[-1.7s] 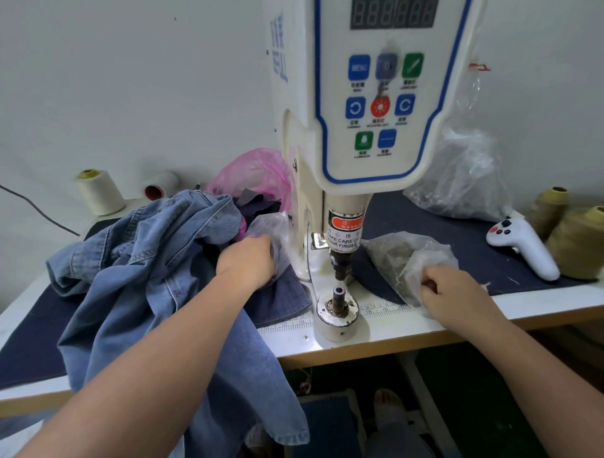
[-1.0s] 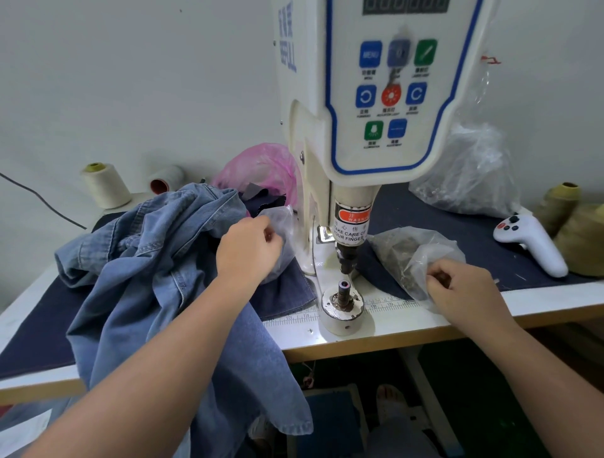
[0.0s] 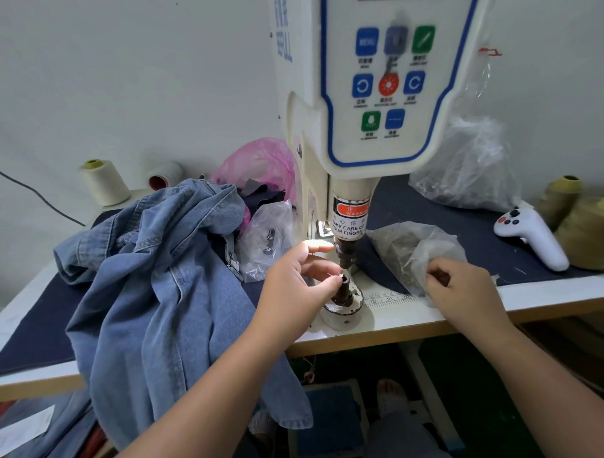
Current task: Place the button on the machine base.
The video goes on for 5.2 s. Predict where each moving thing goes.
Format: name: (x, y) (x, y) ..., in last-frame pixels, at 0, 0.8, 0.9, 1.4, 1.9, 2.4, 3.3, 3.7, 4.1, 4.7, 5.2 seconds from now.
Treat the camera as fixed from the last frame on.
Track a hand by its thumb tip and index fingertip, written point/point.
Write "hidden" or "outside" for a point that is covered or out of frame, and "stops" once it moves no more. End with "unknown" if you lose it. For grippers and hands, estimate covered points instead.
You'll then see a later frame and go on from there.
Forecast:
left hand: (340, 275)/(336, 250) (341, 276)/(335, 240) (340, 276)/(333, 240) (340, 279)/(337, 257) (324, 275)/(323, 268) (305, 265)/(305, 261) (304, 268)/(308, 264) (311, 277)/(316, 273) (307, 281)/(312, 275) (308, 281)/(312, 277) (305, 277)/(310, 272)
right hand: (426, 275)/(423, 286) (427, 276)/(422, 283) (426, 276)/(422, 283) (426, 273)/(421, 280) (432, 276)/(423, 279) (386, 330)/(382, 322) (356, 271)/(354, 276) (346, 276)/(345, 273) (340, 275)/(343, 271) (341, 282)/(339, 275) (412, 261)/(403, 258)

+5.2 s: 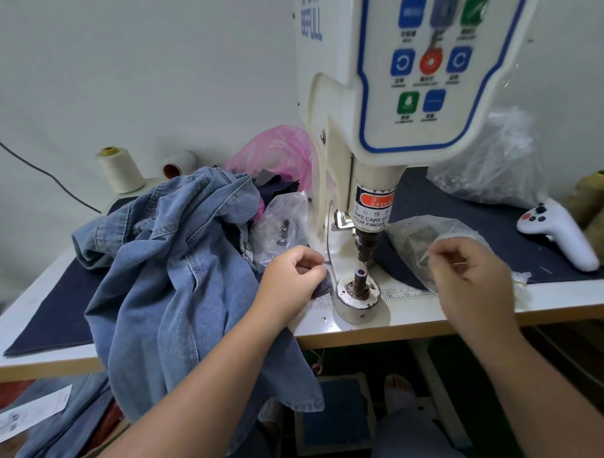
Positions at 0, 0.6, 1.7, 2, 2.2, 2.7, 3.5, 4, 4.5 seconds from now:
left hand: (320, 269)/(325, 264) (320, 258)/(322, 254) (329, 267)/(335, 263) (330, 266)/(335, 262) (327, 267)/(332, 263) (324, 267)/(330, 264) (320, 270)/(326, 265) (277, 220)/(284, 214) (227, 203)/(198, 194)
right hand: (432, 256)/(424, 253) (443, 263)/(442, 273) (365, 272)/(362, 263) (360, 265)/(374, 245) (364, 265)/(373, 247) (359, 264)/(378, 256) (359, 261)/(380, 253) (364, 267)/(379, 257) (373, 310)/(369, 306)

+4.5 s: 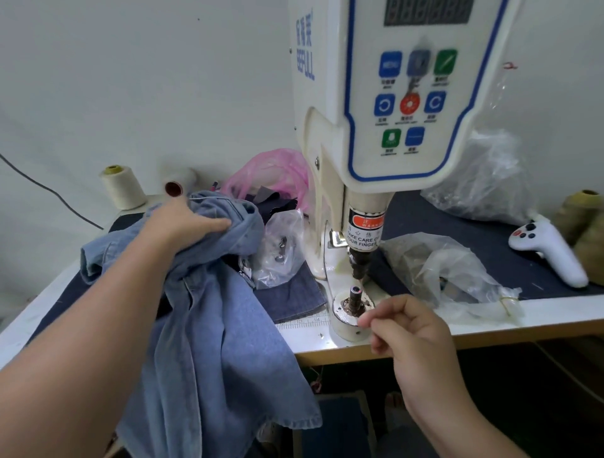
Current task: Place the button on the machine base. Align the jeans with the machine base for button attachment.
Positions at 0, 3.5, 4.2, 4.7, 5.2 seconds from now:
light blue denim jeans: (198, 307) hidden (336, 415) (351, 421) (367, 427)

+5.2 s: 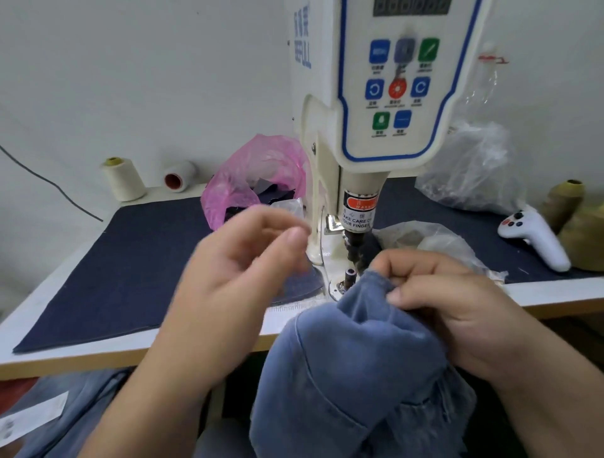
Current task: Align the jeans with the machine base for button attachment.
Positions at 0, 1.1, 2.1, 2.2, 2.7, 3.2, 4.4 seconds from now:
light blue denim jeans: (359, 378) (407, 364) (369, 357) (360, 350) (389, 352) (367, 341) (359, 331)
left hand: (299, 215)/(316, 222) (377, 354)/(379, 311) (335, 325)/(369, 279) (332, 296)/(355, 287) (394, 363)/(391, 369) (338, 294)/(332, 317) (332, 269)/(309, 286)
right hand: (387, 310)/(375, 310) (433, 279)/(445, 288) (388, 350)/(384, 282) (386, 353)/(375, 277) (442, 321)/(423, 326) (375, 282)/(376, 280) (374, 272)/(396, 267)

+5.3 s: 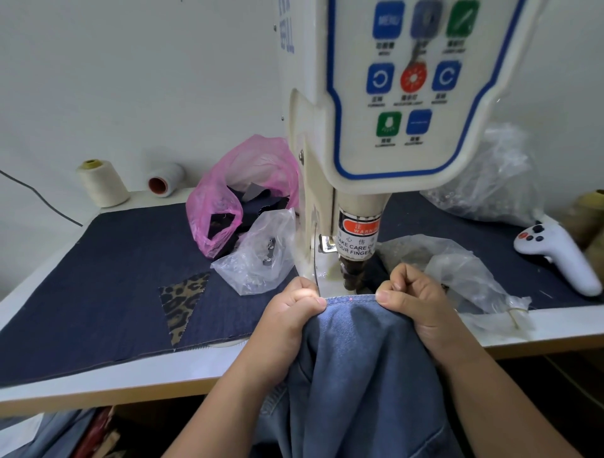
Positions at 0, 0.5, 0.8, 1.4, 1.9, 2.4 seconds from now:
right hand: (379, 299)/(403, 292) (378, 301)/(404, 295) (378, 301)/(405, 295) (391, 304)/(400, 296) stops

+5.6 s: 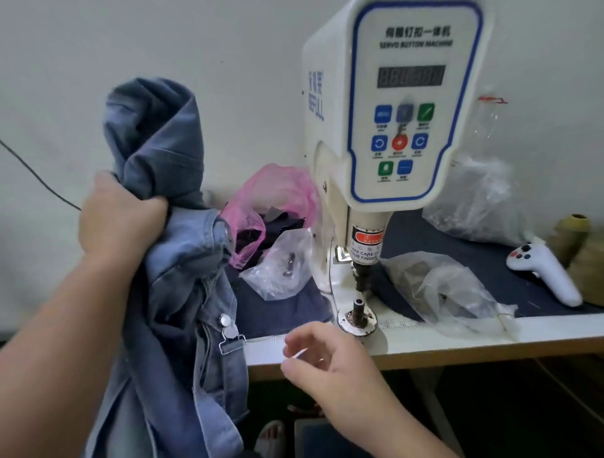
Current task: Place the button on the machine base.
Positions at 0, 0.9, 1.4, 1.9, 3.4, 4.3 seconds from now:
light blue denim jeans: (170, 279) (175, 298) stops
left hand: (158, 197)/(129, 192) (289, 260)/(295, 265) (288, 255)/(289, 258) (338, 280)/(335, 290) (355, 297)/(363, 300) (340, 304)/(346, 305)
right hand: (278, 365)/(277, 345) (458, 300)/(449, 305) (443, 294)/(444, 313) (442, 298)/(444, 313) (456, 309)/(430, 311) (443, 299)/(441, 309)

